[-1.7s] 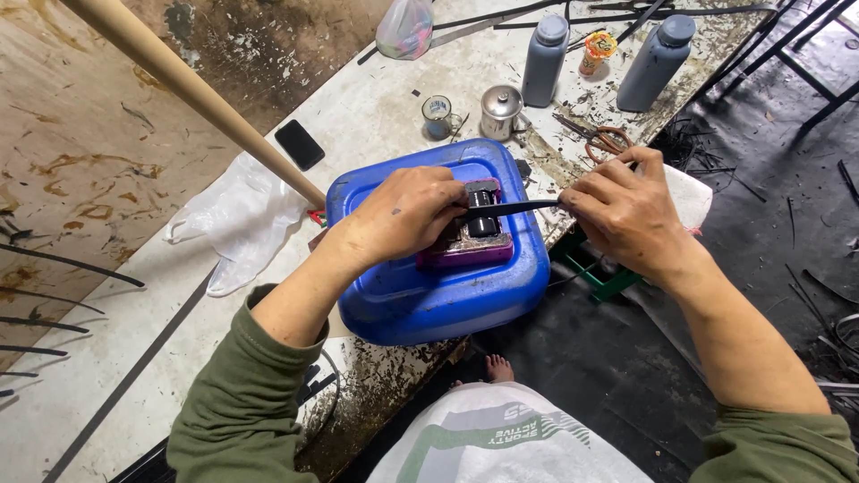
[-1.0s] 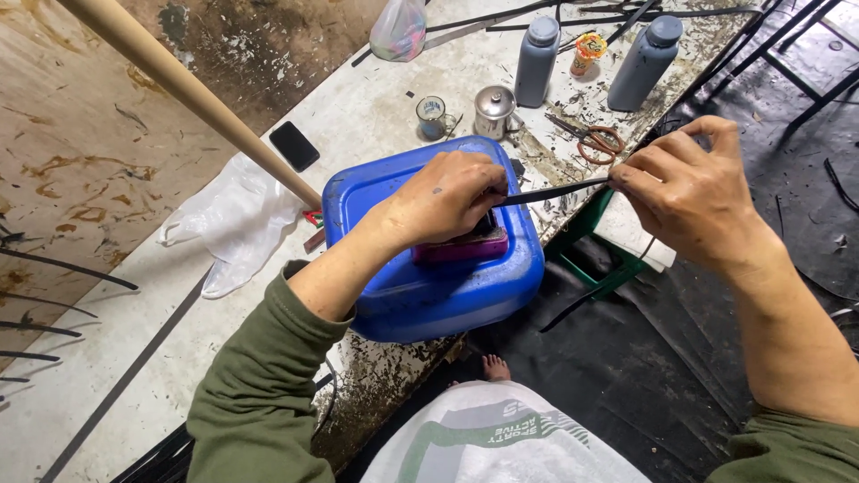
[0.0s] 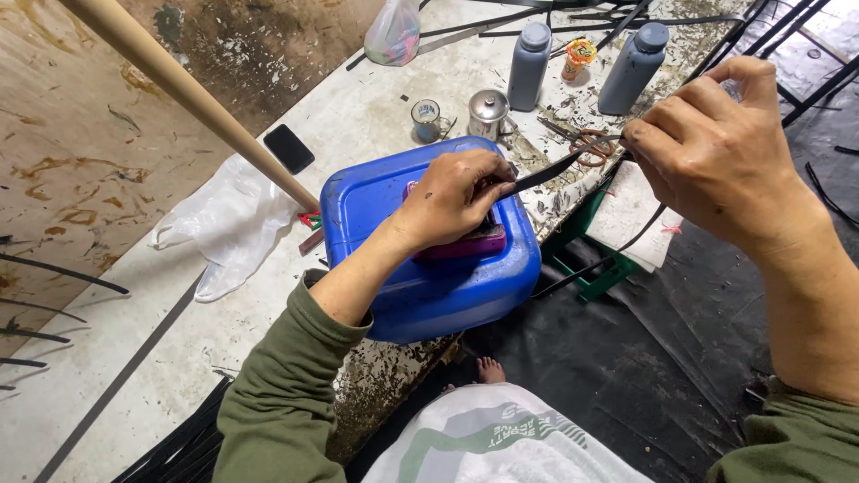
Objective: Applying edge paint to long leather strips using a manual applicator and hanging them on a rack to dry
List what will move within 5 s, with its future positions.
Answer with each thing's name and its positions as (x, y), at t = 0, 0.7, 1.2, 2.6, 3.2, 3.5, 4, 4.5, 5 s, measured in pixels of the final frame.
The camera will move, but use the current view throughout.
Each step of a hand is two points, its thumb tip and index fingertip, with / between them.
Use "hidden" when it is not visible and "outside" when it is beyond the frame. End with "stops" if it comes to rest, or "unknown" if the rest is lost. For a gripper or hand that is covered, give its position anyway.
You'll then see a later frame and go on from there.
long black leather strip: (591, 145) (592, 138) (601, 170) outside outside outside outside outside outside
left hand: (513, 187)/(508, 183) (515, 189)/(511, 186) (507, 187)/(506, 183) outside outside outside outside outside outside
right hand: (639, 109)/(644, 138) (634, 109)/(645, 141) (660, 177)/(681, 185) outside outside outside outside outside outside

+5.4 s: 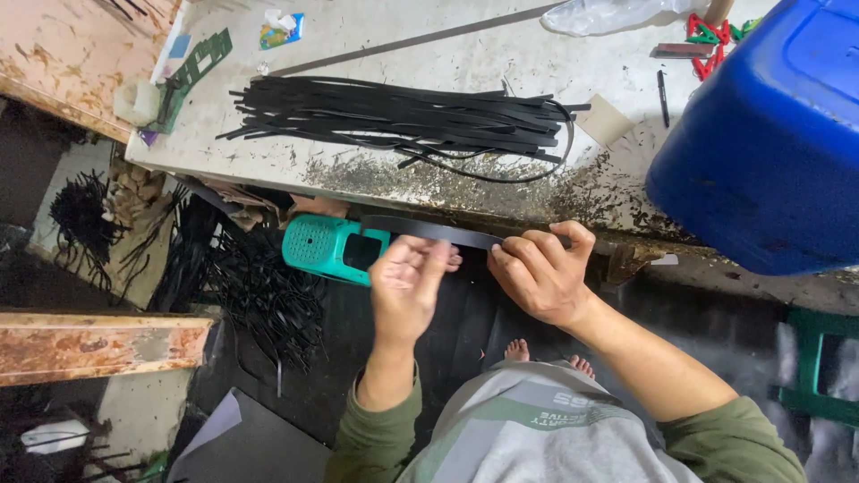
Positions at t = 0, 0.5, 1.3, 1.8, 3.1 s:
long black leather strip: (443, 232) (429, 249) (416, 251) (403, 286) (394, 292)
left hand: (442, 245)/(441, 248) (418, 254)/(424, 259) (422, 260)/(428, 264) (376, 291)/(380, 293) (348, 307)/(351, 310)
right hand: (493, 248)/(494, 254) (485, 262)/(491, 260) (467, 291)/(469, 290) (471, 283)/(456, 290) (482, 276)/(483, 280)

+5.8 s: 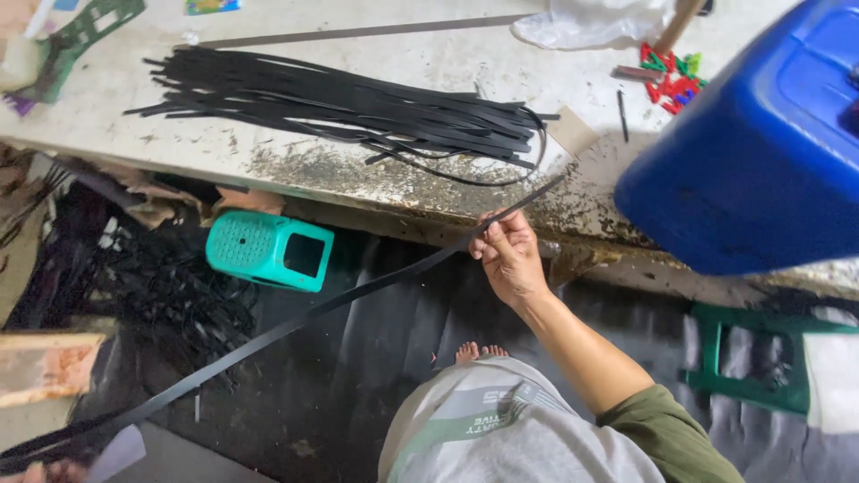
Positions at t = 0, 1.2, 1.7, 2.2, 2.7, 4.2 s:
long black leather strip: (275, 333) (213, 275) (99, 199) (3, 72) outside outside
left hand: (10, 465)/outside (147, 273)/(151, 290) (26, 180)/(37, 187) outside outside outside
right hand: (490, 221)/(492, 218) (262, 182)/(272, 179) (103, 99)/(117, 102) outside outside outside

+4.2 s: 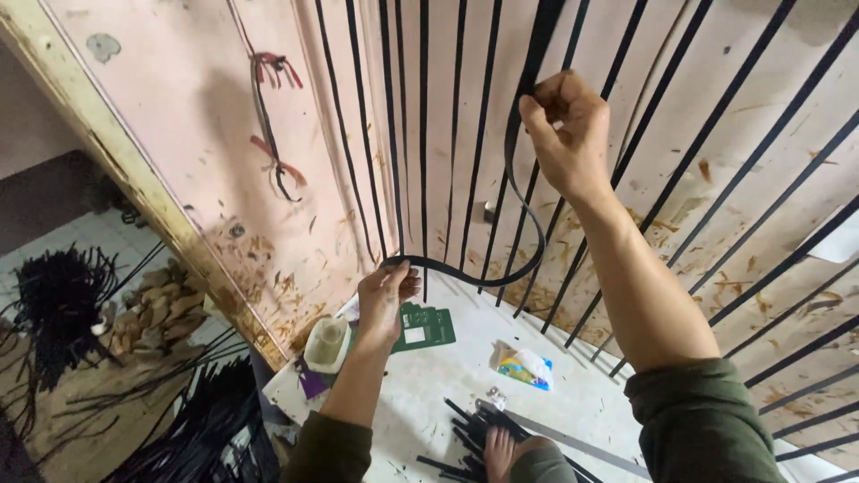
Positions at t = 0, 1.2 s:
long black leather strip: (534, 262) (466, 86)
left hand: (407, 264)/(410, 271) (437, 26)/(431, 24)
right hand: (526, 100)/(537, 115) outside

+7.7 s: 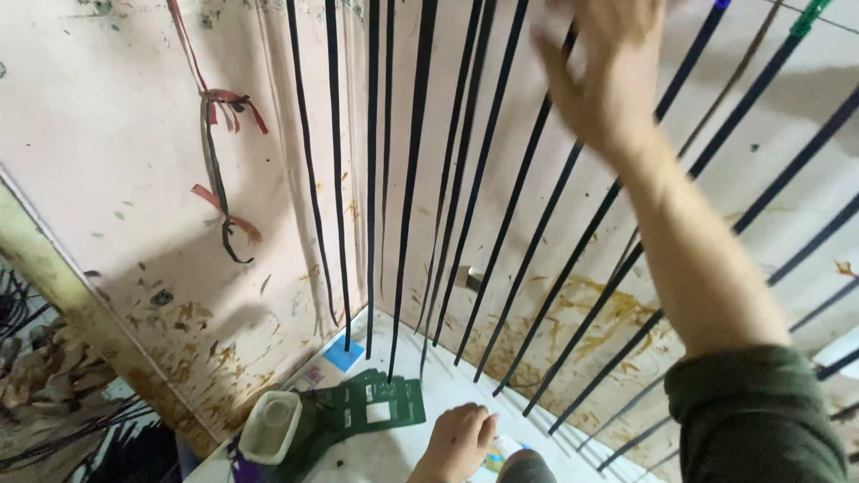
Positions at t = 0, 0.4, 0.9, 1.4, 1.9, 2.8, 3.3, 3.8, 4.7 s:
left hand: (496, 418)/(484, 428) outside outside outside outside outside outside outside outside
right hand: (534, 25)/outside (533, 335)/(536, 316) outside/(558, 473) outside outside outside outside outside outside

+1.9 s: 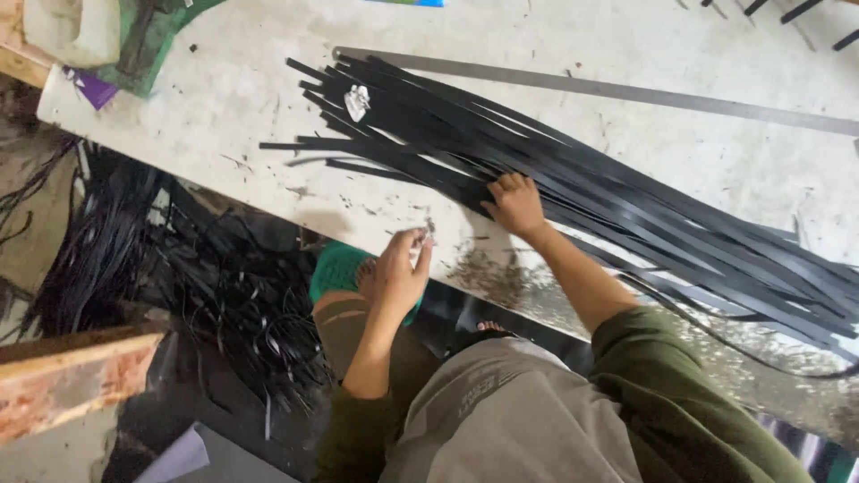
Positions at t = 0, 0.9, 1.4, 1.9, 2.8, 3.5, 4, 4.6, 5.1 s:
long black leather strip: hidden (533, 222) (468, 263) (440, 249) (515, 298) outside outside outside outside
small crumpled white tissue: (357, 102) (357, 102) (357, 102) (354, 112) (556, 204) (765, 481) hidden hidden hidden
left hand: (430, 241)/(422, 232) (538, 325)/(525, 315) (474, 265)/(456, 264) (447, 260)/(448, 262) (499, 289)/(488, 286) outside outside outside outside
right hand: (487, 206)/(491, 187) (526, 221)/(530, 218) (474, 249)/(472, 251) (397, 144)/(357, 120) (556, 206)/(559, 201) (745, 465)/(742, 465) (775, 443)/(779, 452) outside outside

